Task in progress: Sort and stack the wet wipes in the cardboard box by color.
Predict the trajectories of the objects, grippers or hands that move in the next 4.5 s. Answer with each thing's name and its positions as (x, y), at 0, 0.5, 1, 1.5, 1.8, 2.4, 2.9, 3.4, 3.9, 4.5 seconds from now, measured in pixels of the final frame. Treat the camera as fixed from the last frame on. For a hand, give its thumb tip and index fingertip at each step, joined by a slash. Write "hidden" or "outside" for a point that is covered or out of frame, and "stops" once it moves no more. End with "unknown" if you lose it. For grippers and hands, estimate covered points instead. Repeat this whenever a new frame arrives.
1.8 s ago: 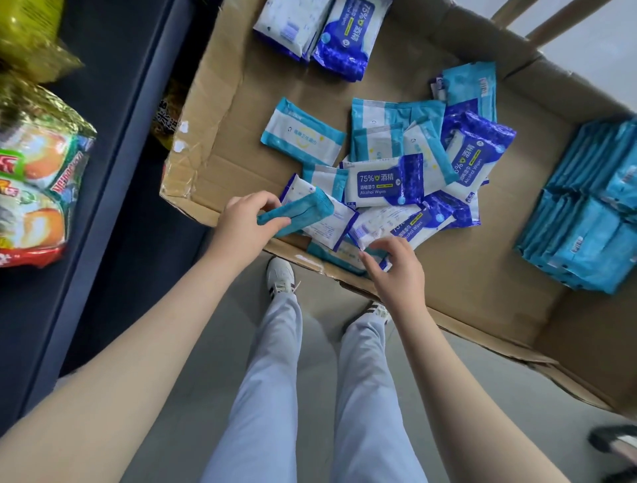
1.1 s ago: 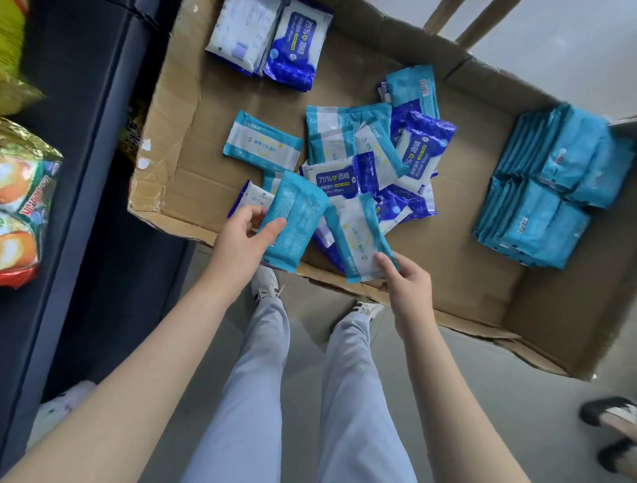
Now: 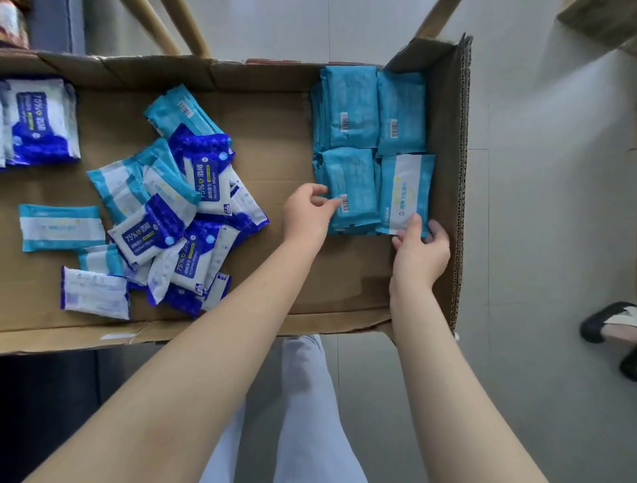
blue and white alcohol wipe pack: (146, 230) (155, 227) (150, 234) (15, 204) outside outside stops
blue and white alcohol wipe pack: (201, 256) (201, 256) (198, 255) (90, 178) (25, 114) stops
teal wet wipe pack: (62, 227) (62, 227) (62, 227) (62, 227) (62, 227) (62, 227) (69, 236) (154, 212) (321, 269) (344, 261)
teal wet wipe pack: (171, 187) (171, 187) (171, 187) hidden hidden hidden (175, 199) (286, 205) (383, 269) (385, 262)
left hand: (338, 194)/(326, 188) (154, 239)/(142, 220) (130, 243)/(117, 243) outside outside outside (65, 240)/(57, 233) (148, 209)/(144, 206) (312, 268)/(306, 263) (286, 265)/(289, 249)
right hand: (419, 215)/(431, 218) (226, 244)/(236, 235) (202, 253)/(214, 257) (99, 179)/(115, 172) (32, 120)/(43, 111) (77, 161)/(99, 147) (173, 209)/(193, 191) (285, 213)/(289, 204) (385, 269)/(389, 264) (359, 267)/(373, 254)

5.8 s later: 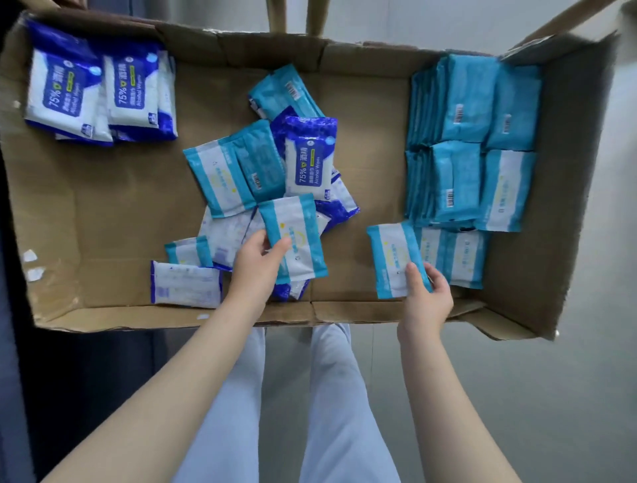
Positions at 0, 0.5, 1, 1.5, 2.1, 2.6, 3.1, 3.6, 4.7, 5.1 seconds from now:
teal wet wipe pack: (294, 237) (430, 254) (429, 254) (429, 254) (429, 254) (429, 254) (429, 254) (429, 254) (429, 254) hidden
teal wet wipe pack: (398, 259) (464, 260) stops
teal wet wipe pack: (189, 253) (189, 253) (189, 253) (189, 253) (189, 254) (191, 254) (171, 248) (91, 255) (263, 236) (422, 268)
blue and white alcohol wipe pack: (260, 251) (260, 251) (260, 251) (260, 251) (260, 245) (260, 249) (284, 248) (152, 132) (69, 80) (69, 80)
left hand: (286, 235)/(287, 232) (420, 249)/(417, 242) (417, 259)/(407, 238) (218, 244)/(209, 224) (184, 262)/(180, 248) (186, 255)/(183, 242) (152, 249)/(136, 238) (77, 266)/(55, 262) (240, 252)/(232, 241) (414, 288)/(402, 264)
right hand: (409, 264)/(418, 263) (482, 272)/(488, 263) (485, 268)/(495, 262) (305, 243)/(317, 229) (257, 251)/(269, 251) (263, 251)/(264, 250) (294, 252)/(300, 242) (154, 137)/(175, 123) (390, 263)/(401, 249) (470, 281)/(477, 257)

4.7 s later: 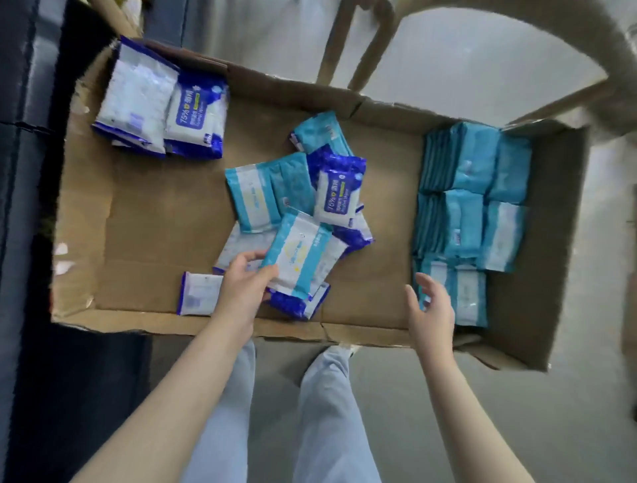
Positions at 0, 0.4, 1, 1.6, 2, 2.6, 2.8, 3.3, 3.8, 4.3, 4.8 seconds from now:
teal wet wipe pack: (297, 253) (430, 299) (437, 290) stops
blue and white alcohol wipe pack: (204, 295) (204, 295) (204, 295) (224, 295) (189, 252) (140, 186) (135, 184) (136, 180) (136, 180) (136, 180) hidden
blue and white alcohol wipe pack: (322, 258) (322, 258) (322, 258) (313, 261) (288, 253) (193, 192) (188, 194) (189, 194) (189, 194) (189, 194) hidden
blue and white alcohol wipe pack: (285, 289) (285, 289) (285, 289) (285, 289) (285, 289) (285, 289) (285, 289) (293, 276) (301, 279) (152, 218) (138, 190)
blue and white alcohol wipe pack: (338, 189) (338, 189) (338, 189) (338, 189) (338, 189) (338, 189) (338, 189) (339, 190) (348, 212) (220, 199) (186, 193)
left hand: (274, 265)/(268, 254) (423, 317)/(412, 293) (393, 289)/(390, 282) (212, 294)/(213, 274) (179, 254)/(173, 249) (127, 204)/(122, 194) (124, 207)/(112, 192) (280, 258)/(271, 244) (296, 277)/(291, 275) (136, 224)/(132, 212) (126, 217)/(105, 212)
right hand: (406, 289)/(415, 278) (471, 315)/(476, 293) (451, 299)/(456, 282) (313, 267)/(326, 269) (298, 256)/(303, 255) (201, 191)/(206, 189) (197, 194)/(213, 184) (333, 203)/(355, 199) (345, 220)/(364, 214) (226, 209)/(236, 199) (189, 202)/(208, 186)

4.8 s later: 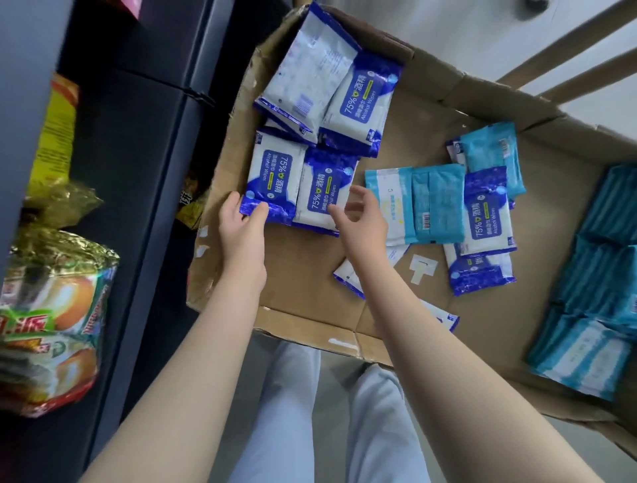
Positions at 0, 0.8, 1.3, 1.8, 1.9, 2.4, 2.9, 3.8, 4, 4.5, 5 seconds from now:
teal wet wipe pack: hidden (388, 206) (423, 256) (582, 357) (584, 356) stops
teal wet wipe pack: (438, 203) (434, 204) (511, 268) outside (626, 371) (617, 367) stops
blue and white alcohol wipe pack: (353, 274) (353, 274) (353, 274) (353, 274) (353, 274) (353, 274) (378, 249) (284, 197) (281, 175) (278, 171) (286, 179)
blue and white alcohol wipe pack: (438, 317) (438, 317) (438, 317) (438, 317) (438, 317) (438, 317) (438, 317) (368, 221) (339, 200) (330, 195) (362, 197)
left hand: (264, 207)/(237, 195) (391, 219)/(369, 205) (421, 268)/(411, 246) (571, 360)/(570, 350) (575, 359)/(568, 348) (555, 349)/(550, 338) (385, 272)/(368, 244) (266, 188)/(267, 177) (271, 178)/(254, 152) (269, 185)/(262, 165) (441, 231)/(420, 213)
right hand: (330, 202)/(349, 186) (448, 208)/(461, 196) (524, 278)/(533, 271) outside outside outside (459, 313)/(463, 297) (371, 231)/(375, 229) (343, 209)/(350, 208) (345, 197)/(357, 198) (492, 230)/(510, 223)

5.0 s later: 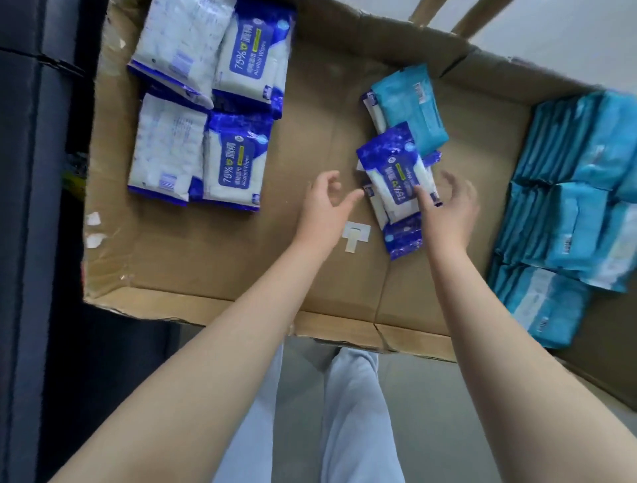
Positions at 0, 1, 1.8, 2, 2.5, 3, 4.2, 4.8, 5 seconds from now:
blue and white alcohol wipe pack: (398, 172) (274, 201) (168, 143) (161, 141) (161, 141) (161, 141) hidden hidden hidden
blue and white alcohol wipe pack: hidden (427, 222) (232, 155) (233, 156) (233, 156) (233, 156) hidden hidden hidden
blue and white alcohol wipe pack: (403, 231) (403, 231) (403, 231) (403, 231) (380, 224) (431, 235) (235, 151) stops
blue and white alcohol wipe pack: hidden (393, 152) (393, 152) (393, 152) (395, 148) (410, 135) (160, 137) stops
teal wet wipe pack: (410, 109) (410, 109) (410, 109) (410, 109) (410, 109) (410, 109) (410, 109) (420, 124) (419, 133)
left hand: (360, 190)/(341, 174) (257, 201)/(245, 196) (159, 161)/(151, 123) (193, 166)/(194, 140) (392, 149)/(371, 136) (393, 139)/(387, 140) (153, 158)/(136, 128) (390, 140)/(370, 128) (393, 137)/(377, 126)
right hand: (418, 184)/(438, 175) (434, 230)/(435, 220) (243, 158)/(264, 152) (312, 170)/(344, 163) (388, 232)/(397, 237) (439, 244)/(454, 239) (241, 153)/(266, 149) (436, 127)/(465, 109) (429, 138)/(444, 126)

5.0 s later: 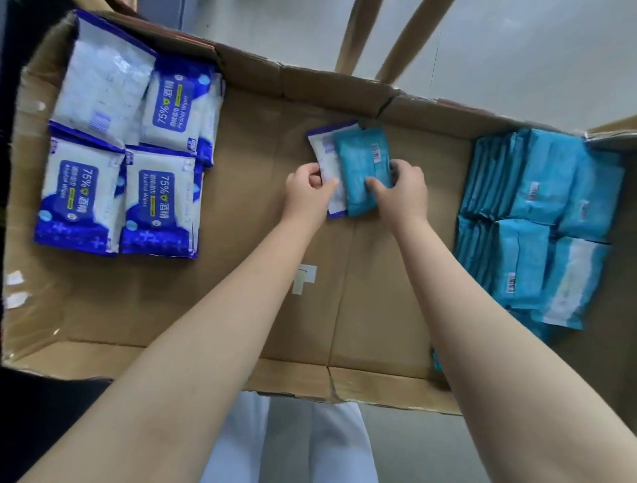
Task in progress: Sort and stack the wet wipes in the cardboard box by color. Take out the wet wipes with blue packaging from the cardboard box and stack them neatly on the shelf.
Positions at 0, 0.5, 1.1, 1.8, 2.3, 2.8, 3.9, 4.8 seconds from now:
blue and white alcohol wipe pack: (329, 166) (266, 222) (19, 197) (68, 228) hidden hidden hidden hidden
teal wet wipe pack: (363, 170) (338, 229) (259, 262) (537, 379) (541, 354) (531, 361) (531, 361) hidden
left hand: (331, 179)/(318, 167) (247, 222)/(242, 209) (92, 216)/(88, 187) (422, 364)/(423, 334) (466, 345)/(466, 318) (537, 279)/(499, 256) unknown
right hand: (369, 177)/(385, 164) (339, 245)/(350, 233) (258, 279)/(274, 266) (541, 390)/(555, 379) (537, 366)/(568, 347) (575, 292)/(598, 285) unknown

